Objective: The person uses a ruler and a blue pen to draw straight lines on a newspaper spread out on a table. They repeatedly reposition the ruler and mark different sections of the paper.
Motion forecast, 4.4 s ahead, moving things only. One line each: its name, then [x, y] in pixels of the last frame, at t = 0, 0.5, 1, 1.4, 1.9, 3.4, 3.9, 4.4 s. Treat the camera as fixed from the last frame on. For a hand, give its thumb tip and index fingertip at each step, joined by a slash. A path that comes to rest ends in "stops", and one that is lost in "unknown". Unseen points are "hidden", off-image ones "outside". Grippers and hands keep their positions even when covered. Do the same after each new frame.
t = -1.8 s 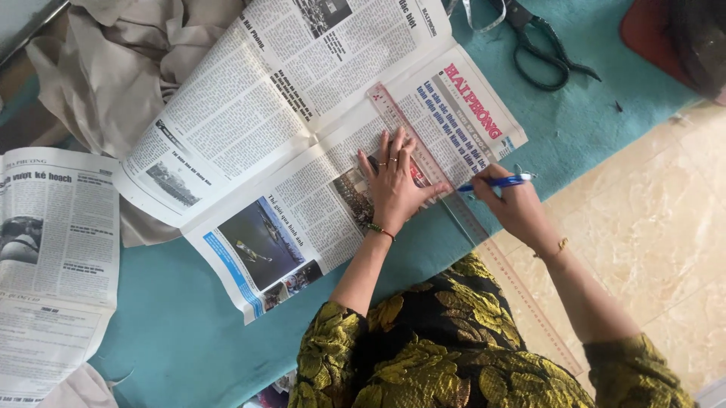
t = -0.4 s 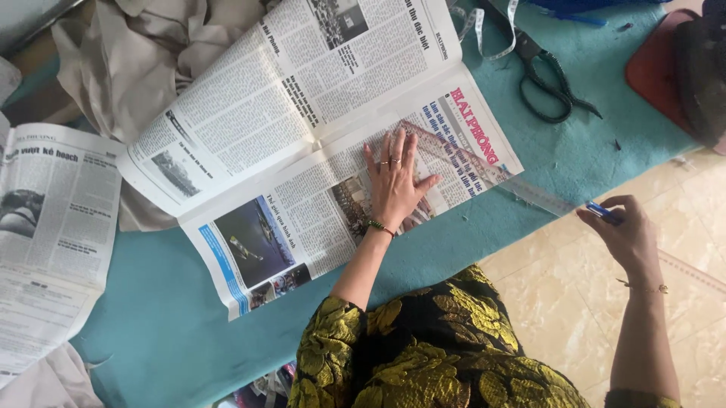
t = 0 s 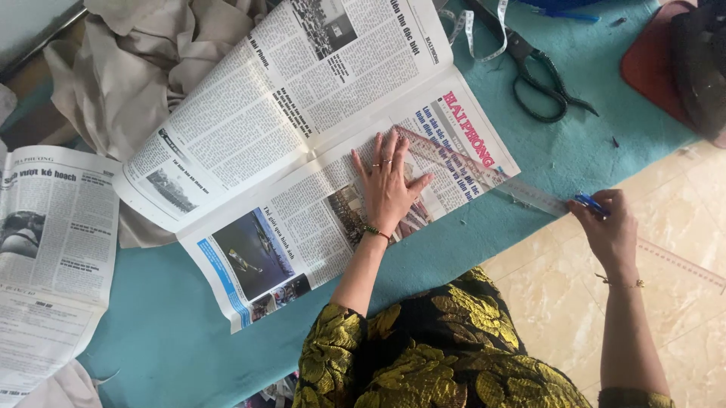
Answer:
left hand: [434, 176]/[406, 137] [432, 174]/[406, 136] [431, 175]/[411, 147] [430, 176]/[415, 151] stops
right hand: [572, 203]/[595, 202] [569, 200]/[587, 196] [567, 201]/[585, 195] [572, 196]/[592, 191] [570, 194]/[589, 190] [566, 192]/[593, 183] stops

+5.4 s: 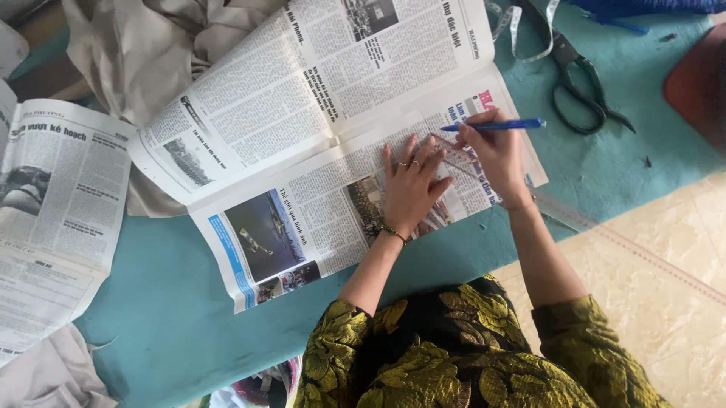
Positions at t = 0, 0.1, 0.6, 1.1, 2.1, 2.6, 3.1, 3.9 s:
long transparent ruler with red markings: [582, 221] [581, 219] [578, 219] [578, 224] [499, 283] [496, 279] [495, 281] [491, 276]
blue ballpoint pen: [495, 126] [490, 120] [473, 132] [554, 178] [542, 320] [539, 317] [549, 290] [500, 165]
right hand: [460, 128]/[467, 120] [455, 118]/[460, 118] [446, 128]/[454, 128] [548, 166]/[537, 153] [510, 310]/[528, 314] [509, 310]/[525, 311] [528, 287]/[532, 279] [473, 154]/[473, 151]

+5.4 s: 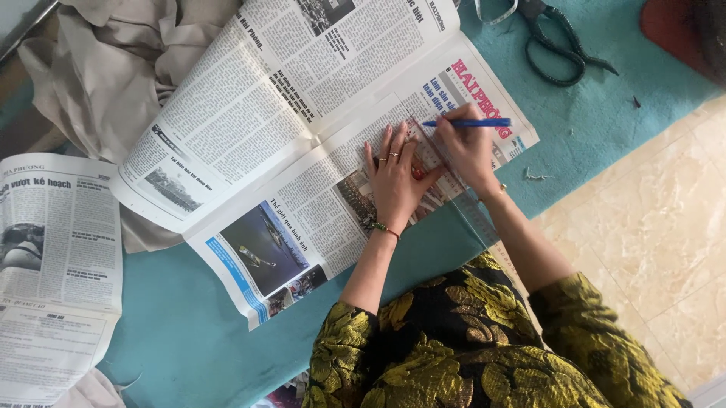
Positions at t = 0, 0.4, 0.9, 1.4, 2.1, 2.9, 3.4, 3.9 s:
long transparent ruler with red markings: [496, 247] [495, 245] [494, 245] [502, 242] [588, 172] [586, 169] [599, 170] [602, 167]
blue ballpoint pen: [467, 122] [455, 116] [451, 118] [516, 216] [625, 189] stops
left hand: [445, 168]/[418, 140] [442, 170]/[417, 143] [442, 169]/[417, 142] [448, 168]/[417, 139] [447, 169]/[426, 131] [448, 168]/[429, 131] stops
right hand: [438, 118]/[444, 117] [430, 107]/[436, 112] [429, 109]/[434, 114] [487, 218]/[497, 206] [591, 183]/[613, 183] [595, 184]/[613, 181] [597, 184]/[612, 179] [598, 184]/[612, 170]

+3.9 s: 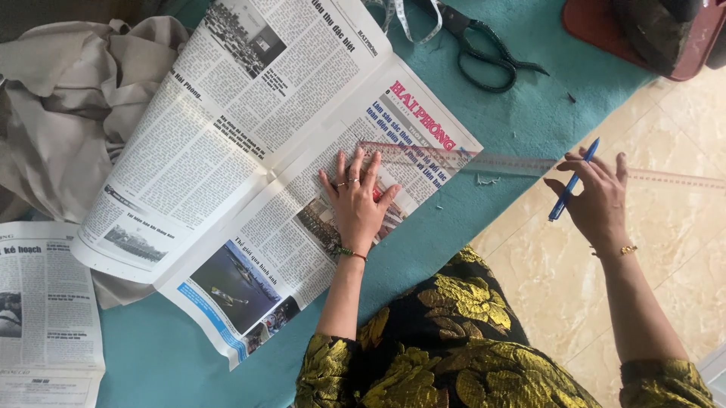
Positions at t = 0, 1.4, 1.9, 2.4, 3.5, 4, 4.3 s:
long transparent ruler with red markings: [543, 168] [524, 170] [525, 169] [533, 167] [521, 171] stops
blue ballpoint pen: [574, 180] [391, 122] [449, 130] [516, 139] [398, 125] [404, 127] [425, 127]
left hand: [401, 186]/[378, 152] [433, 196]/[401, 160] [433, 202]/[409, 162] [435, 199]/[409, 160] [422, 197]/[401, 170] [422, 194]/[402, 168] [422, 193]/[404, 165]
right hand: [547, 182]/[558, 168] [370, 134]/[374, 126] [431, 143]/[435, 133] [494, 146]/[500, 143] [376, 127]/[383, 127] [383, 126]/[389, 131] [402, 127]/[406, 133]

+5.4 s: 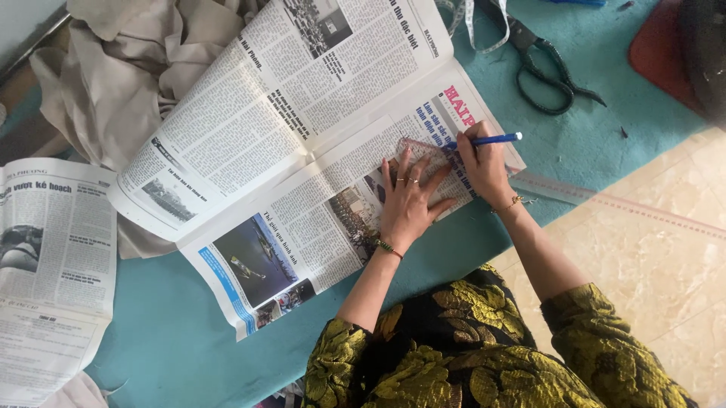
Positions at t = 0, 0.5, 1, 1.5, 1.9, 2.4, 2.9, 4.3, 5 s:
long transparent ruler with red markings: [572, 195] [579, 196] [581, 195] [579, 195] [582, 196] [571, 196] [532, 221] [213, 341] [269, 394]
blue ballpoint pen: [482, 141] [529, 149] [528, 153] [530, 154] [529, 154] [623, 209] [593, 233] [292, 296] [273, 306]
left hand: [462, 199]/[451, 165] [461, 200]/[452, 166] [461, 201]/[452, 166] [460, 201]/[452, 166] [461, 201]/[452, 166] [455, 201]/[448, 166] [422, 200]/[403, 178] [214, 345]/[226, 319] outside
right hand: [462, 134]/[465, 140] [504, 142]/[505, 149] [504, 144]/[504, 152] [510, 141]/[508, 156] [508, 142]/[507, 153] [599, 194]/[615, 193] [561, 213]/[586, 227] [282, 307]/[278, 299] [269, 324]/[265, 312]

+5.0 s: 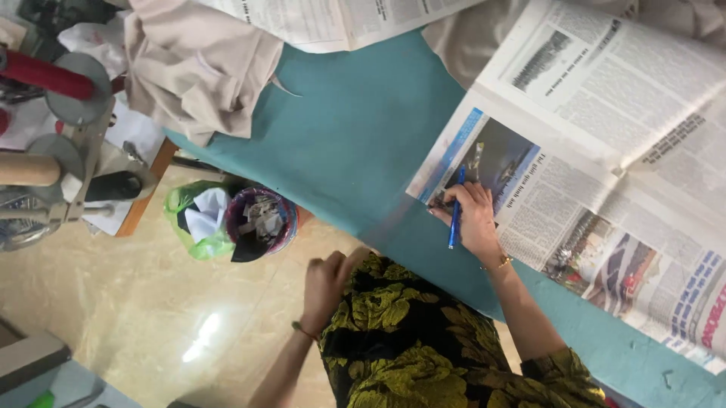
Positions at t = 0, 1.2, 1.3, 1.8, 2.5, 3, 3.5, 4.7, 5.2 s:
long transparent ruler with red markings: [369, 244] [368, 260] [367, 260] [367, 261] [366, 259] [368, 254] [338, 182] [565, 251] [528, 222]
blue ballpoint pen: [457, 209] [458, 208] [458, 207] [457, 207] [477, 154] [469, 148] [535, 260] [675, 329] [626, 288]
left hand: [358, 256]/[351, 274] [361, 275]/[368, 256] [364, 274]/[371, 254] [362, 275]/[369, 254] [359, 277]/[366, 257] [354, 277]/[363, 254] [337, 181]/[334, 192] [612, 295]/[641, 271] [555, 251]/[578, 219]
right hand: [432, 211]/[448, 203] [432, 209]/[446, 200] [433, 209]/[447, 200] [433, 208]/[445, 199] [456, 149]/[457, 150] [452, 144]/[456, 148] [512, 247]/[505, 232] [660, 308]/[681, 308] [625, 276]/[634, 266]

